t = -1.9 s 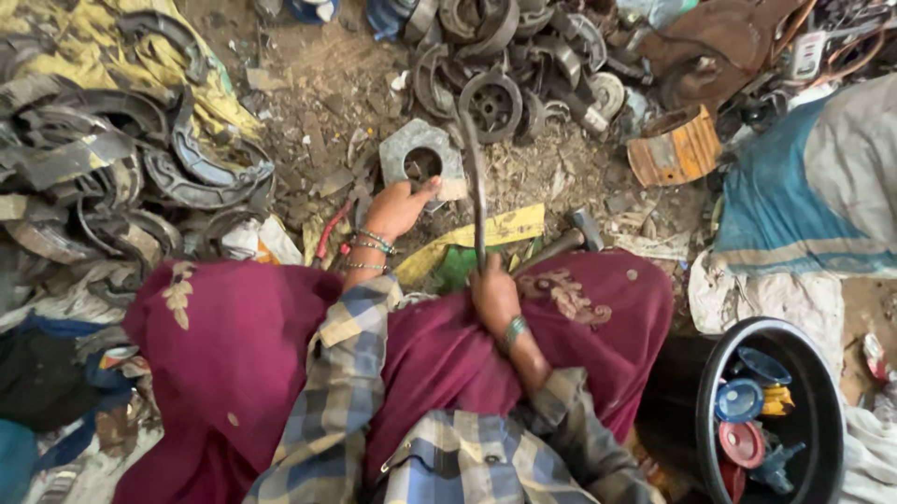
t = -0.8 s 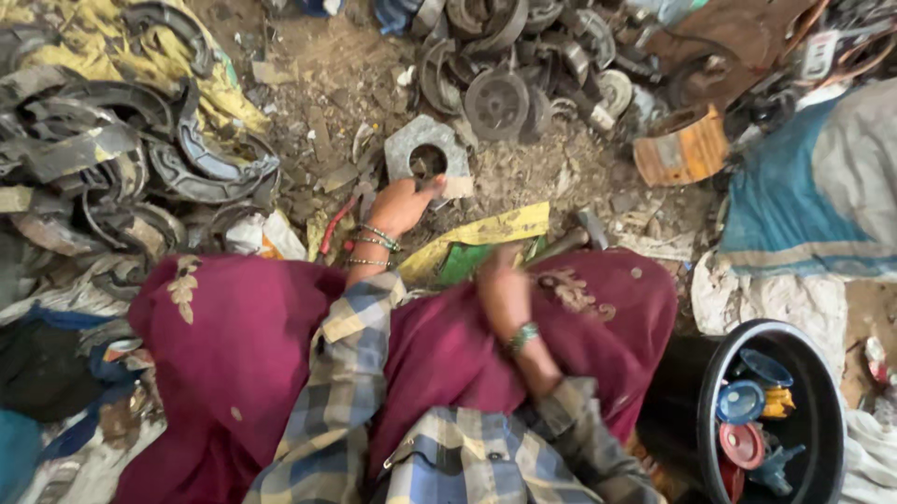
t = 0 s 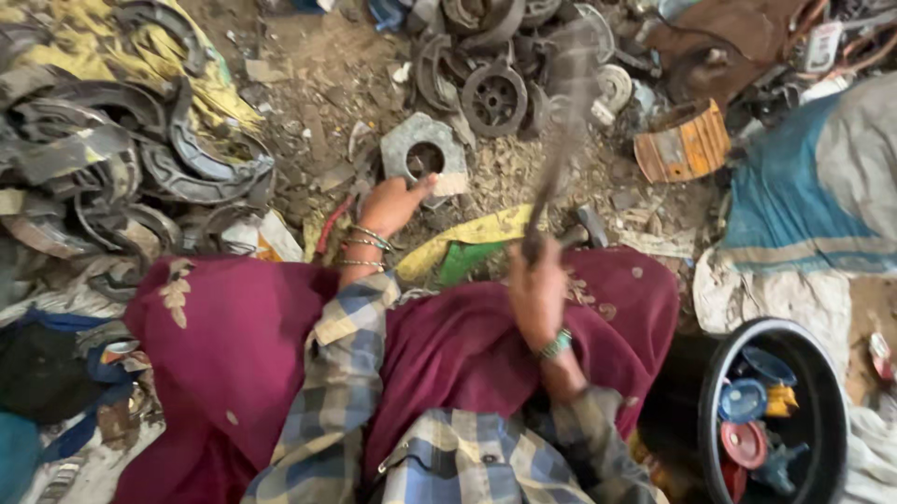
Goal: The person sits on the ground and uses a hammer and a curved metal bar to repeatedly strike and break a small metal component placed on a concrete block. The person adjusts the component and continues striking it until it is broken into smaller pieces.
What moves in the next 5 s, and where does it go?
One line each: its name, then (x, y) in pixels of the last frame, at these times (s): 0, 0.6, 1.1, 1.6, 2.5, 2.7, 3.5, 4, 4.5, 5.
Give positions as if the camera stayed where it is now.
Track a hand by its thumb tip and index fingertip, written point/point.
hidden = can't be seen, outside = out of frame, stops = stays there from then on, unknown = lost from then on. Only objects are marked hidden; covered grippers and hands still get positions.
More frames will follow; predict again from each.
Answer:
long curved metal bar: (558, 147) (631, 144) (493, 154) (500, 174) (482, 206) stops
curved brake shoe with tan lining: (442, 183) (441, 190) (440, 186) (413, 181) (420, 181) (421, 183) (421, 175) (426, 161) stops
left hand: (438, 179)/(408, 206) (437, 186)/(409, 207) (432, 185)/(398, 212) (388, 155)/(376, 142) (403, 167)/(402, 128) (409, 163)/(396, 130) (414, 178)/(394, 137) (415, 174)/(398, 148) (405, 182)/(391, 145) (397, 182)/(379, 139)
right hand: (517, 254)/(531, 244) (534, 244)/(555, 232) (476, 245)/(490, 233) (465, 235)/(469, 231) (451, 229)/(472, 203) (449, 231)/(462, 209) (450, 242)/(457, 224) (450, 251)/(459, 231) stops

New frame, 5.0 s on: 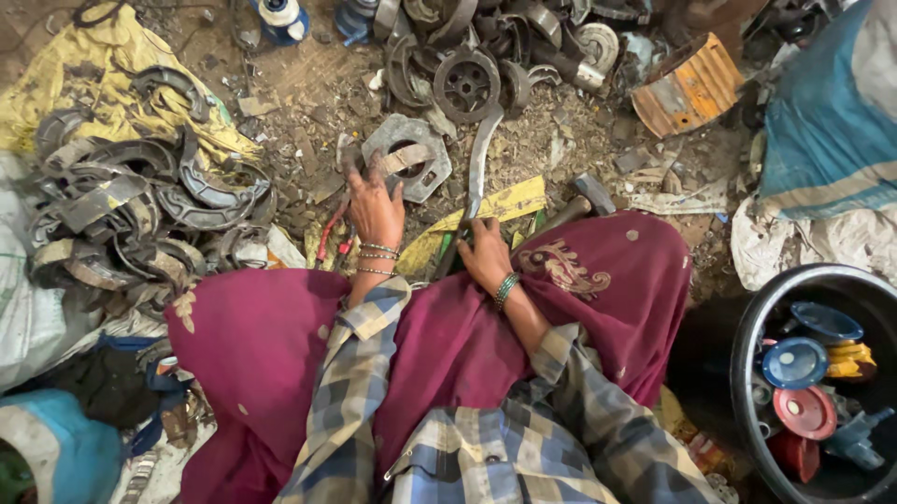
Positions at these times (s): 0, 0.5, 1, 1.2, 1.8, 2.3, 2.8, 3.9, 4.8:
left hand: (401, 184)/(374, 146) (399, 192)/(370, 147) (431, 223)/(419, 185) (444, 300)/(451, 261) (401, 284)/(397, 284) (433, 325)/(436, 311) (490, 447)/(511, 434) (420, 295)/(424, 265) (489, 345)/(487, 323)
right hand: (461, 242)/(467, 223) (456, 235)/(464, 213) (454, 232)/(461, 212) (454, 228)/(461, 209) (467, 235)/(467, 220) (437, 304)/(430, 295) (437, 312)/(411, 290) (530, 211)/(515, 210) (569, 404)/(558, 407)

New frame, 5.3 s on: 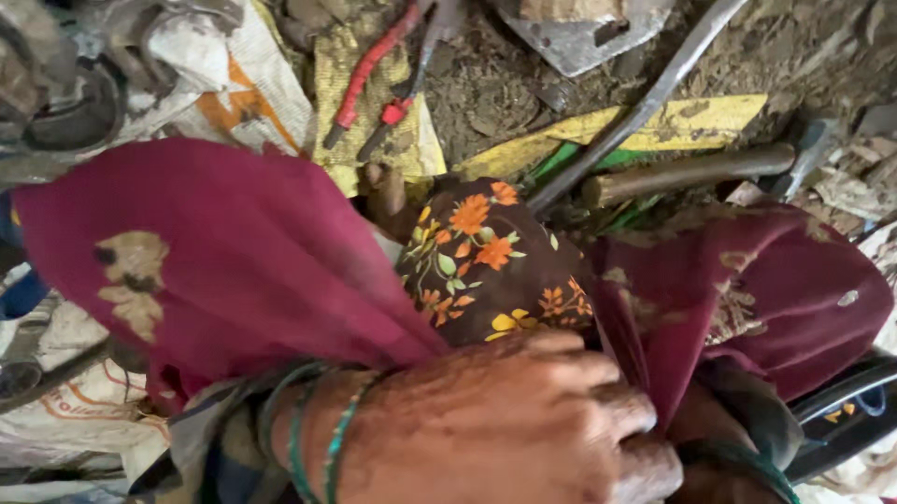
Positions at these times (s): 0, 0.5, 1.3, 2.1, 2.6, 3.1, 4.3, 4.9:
long curved metal bar: (656, 95) (656, 95) (656, 95) (656, 95) (656, 95) (656, 95) (721, 72) outside
curved brake shoe with tan lining: (568, 8) (568, 8) (568, 8) (568, 8) (568, 8) (568, 8) outside outside
left hand: outside/(650, 471) outside/(620, 493) (586, 494)/(663, 449) (557, 250)/(609, 181) (510, 173)/(489, 154) (516, 142)/(506, 134) outside outside

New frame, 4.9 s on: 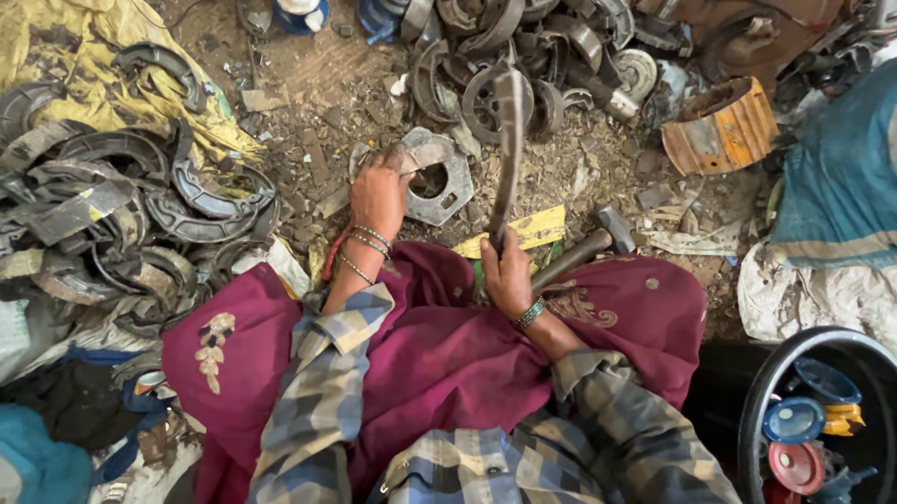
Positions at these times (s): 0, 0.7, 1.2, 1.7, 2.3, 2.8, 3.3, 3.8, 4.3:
long curved metal bar: (510, 157) (456, 166) (460, 161) (524, 138) (466, 157) (529, 131) (680, 236) (715, 218) (723, 196)
left hand: (414, 175)/(401, 146) (422, 174)/(402, 170) (431, 167)/(416, 162) (435, 164)/(421, 154) (437, 161)/(423, 157) stops
right hand: (485, 241)/(492, 234) (476, 242)/(481, 229) (501, 211)/(513, 205) (499, 208)/(514, 199) (480, 217)/(496, 209) (513, 205)/(528, 184) (562, 192)/(570, 180) (610, 200)/(612, 183) (625, 199)/(634, 169)

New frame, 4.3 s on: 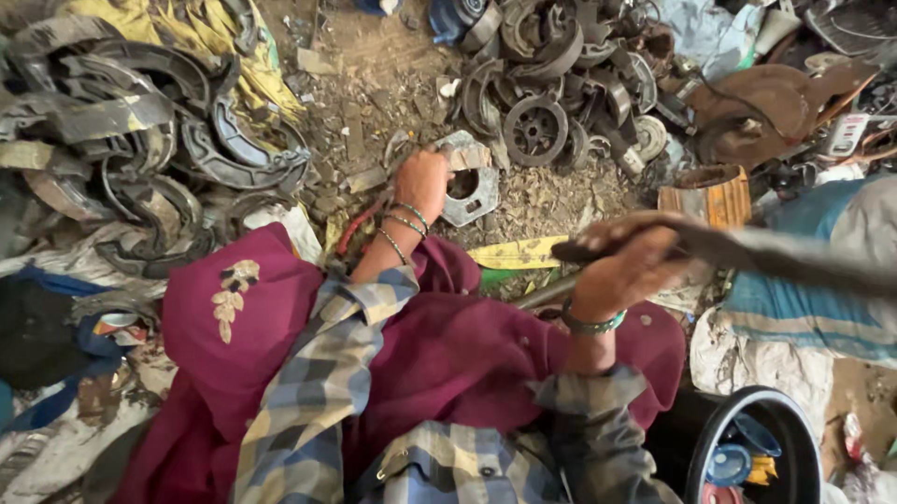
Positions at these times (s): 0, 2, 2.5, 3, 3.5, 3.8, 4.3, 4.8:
long curved metal bar: (757, 252) (503, 169) (657, 195) (730, 274) (728, 256) (555, 144) (520, 173) (501, 169)
right hand: (636, 245)/(647, 220) (514, 232)/(531, 220) (544, 221)/(561, 208) (580, 233)/(578, 228) (594, 242)/(599, 234) (516, 227)/(528, 226) (507, 233)/(521, 230) (508, 235)/(522, 232)

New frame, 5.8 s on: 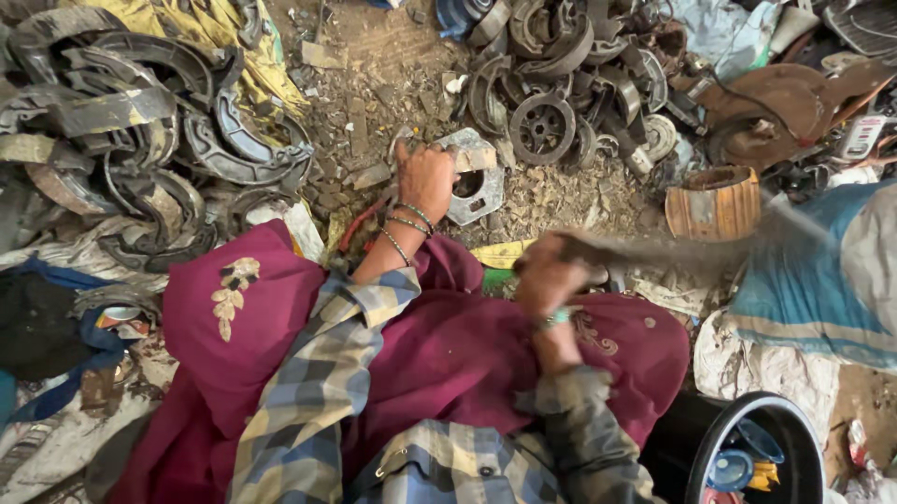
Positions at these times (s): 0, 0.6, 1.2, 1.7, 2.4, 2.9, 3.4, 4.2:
long curved metal bar: (673, 255) (543, 162) (506, 170) (641, 196) (496, 175) (493, 174) (492, 177) (478, 170)
curved brake shoe with tan lining: (467, 160) (466, 158) (457, 164) (467, 156) (458, 150) (444, 133) (442, 174) (448, 161)
left hand: (452, 168)/(449, 165) (448, 164)/(445, 168) (447, 165)/(444, 167) (452, 165)/(451, 157) (455, 171)/(438, 149) (436, 117)/(435, 142) (434, 119)/(414, 158) (439, 123)/(421, 166)
right hand: (548, 233)/(556, 228) (535, 229)/(543, 225) (504, 231)/(516, 224) (532, 235)/(536, 239) (479, 237)/(490, 234) (476, 243)/(486, 240) (476, 246)/(486, 236) (467, 254)/(484, 232)

